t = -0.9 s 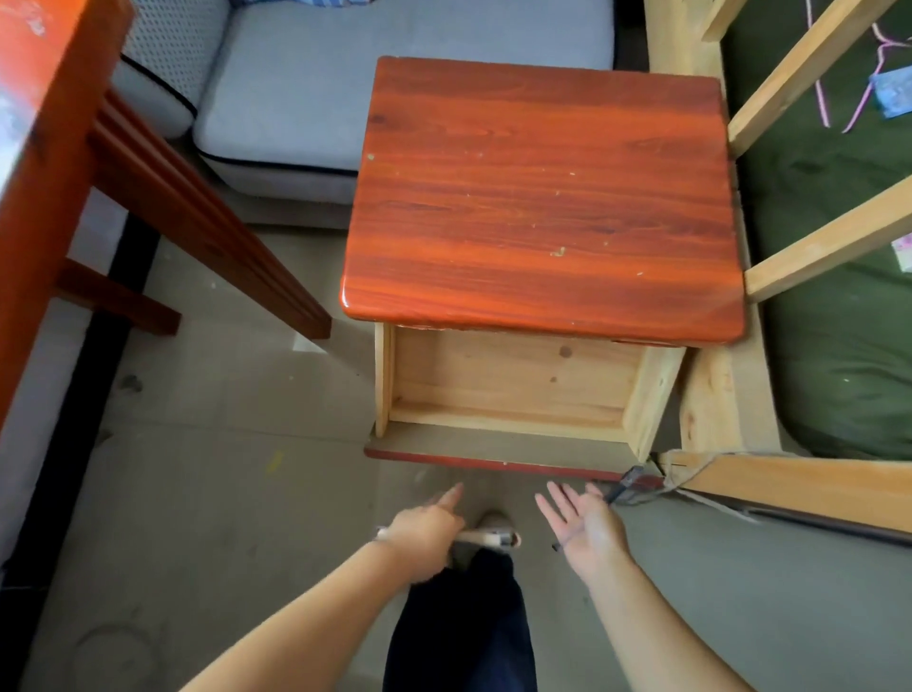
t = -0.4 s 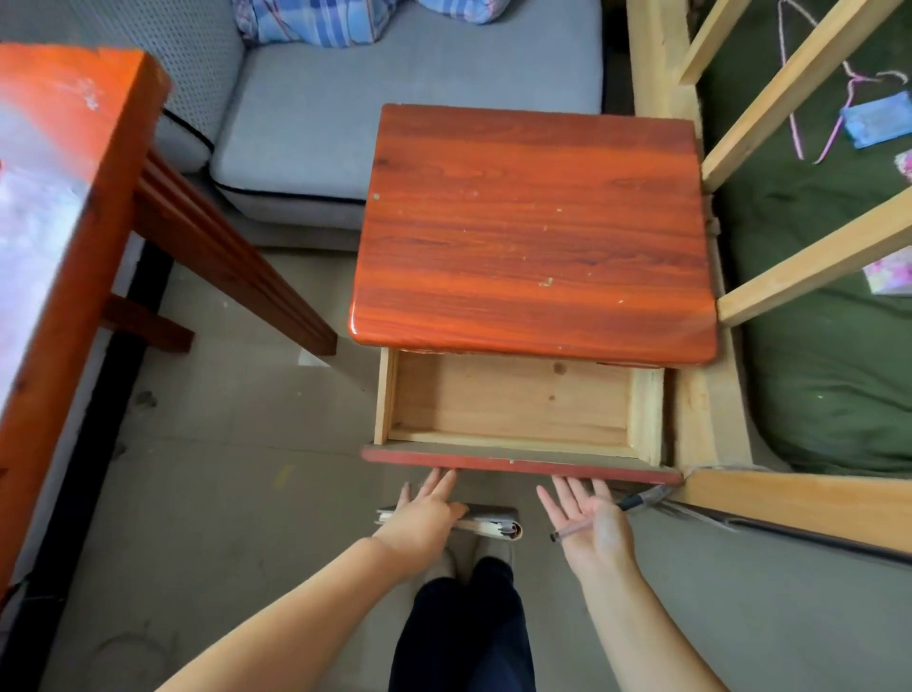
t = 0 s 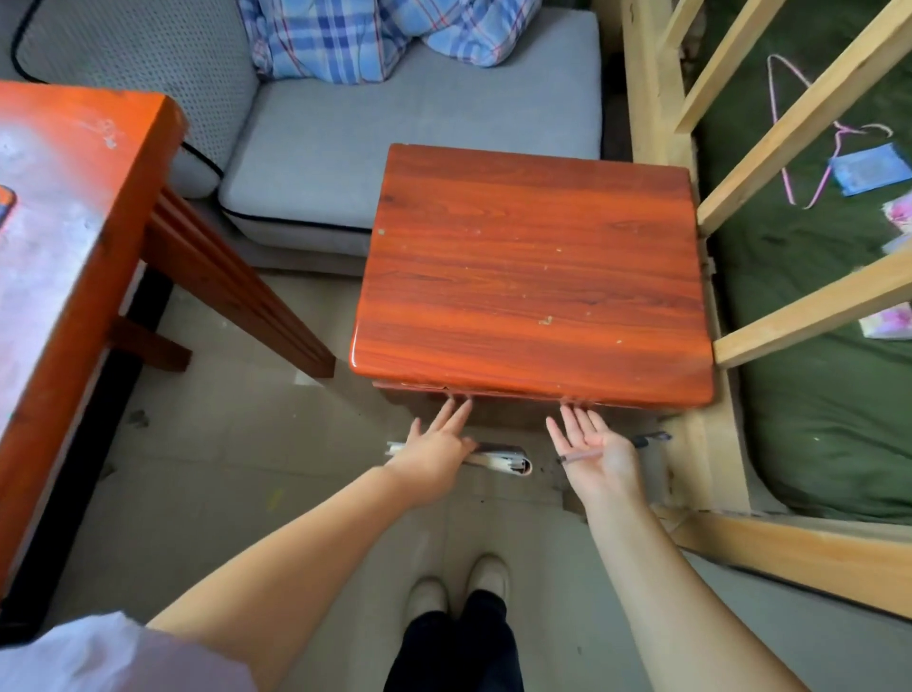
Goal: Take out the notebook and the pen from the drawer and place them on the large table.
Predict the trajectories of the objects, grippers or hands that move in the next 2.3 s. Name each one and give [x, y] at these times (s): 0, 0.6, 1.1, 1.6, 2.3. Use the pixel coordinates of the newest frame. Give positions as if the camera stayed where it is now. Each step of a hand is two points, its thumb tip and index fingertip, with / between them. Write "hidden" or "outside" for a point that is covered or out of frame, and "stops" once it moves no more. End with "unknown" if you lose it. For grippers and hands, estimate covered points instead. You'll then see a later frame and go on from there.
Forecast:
gray ring-bound notebook: [470, 457] [433, 500] [33, 480] hidden outside
pen with black cap: [613, 448] [589, 475] [368, 504] hidden outside
left hand: [440, 454]/[474, 440] [409, 480]/[405, 479] outside unknown
right hand: [576, 451]/[585, 416] [555, 450]/[553, 456] [308, 453]/[306, 480] unknown

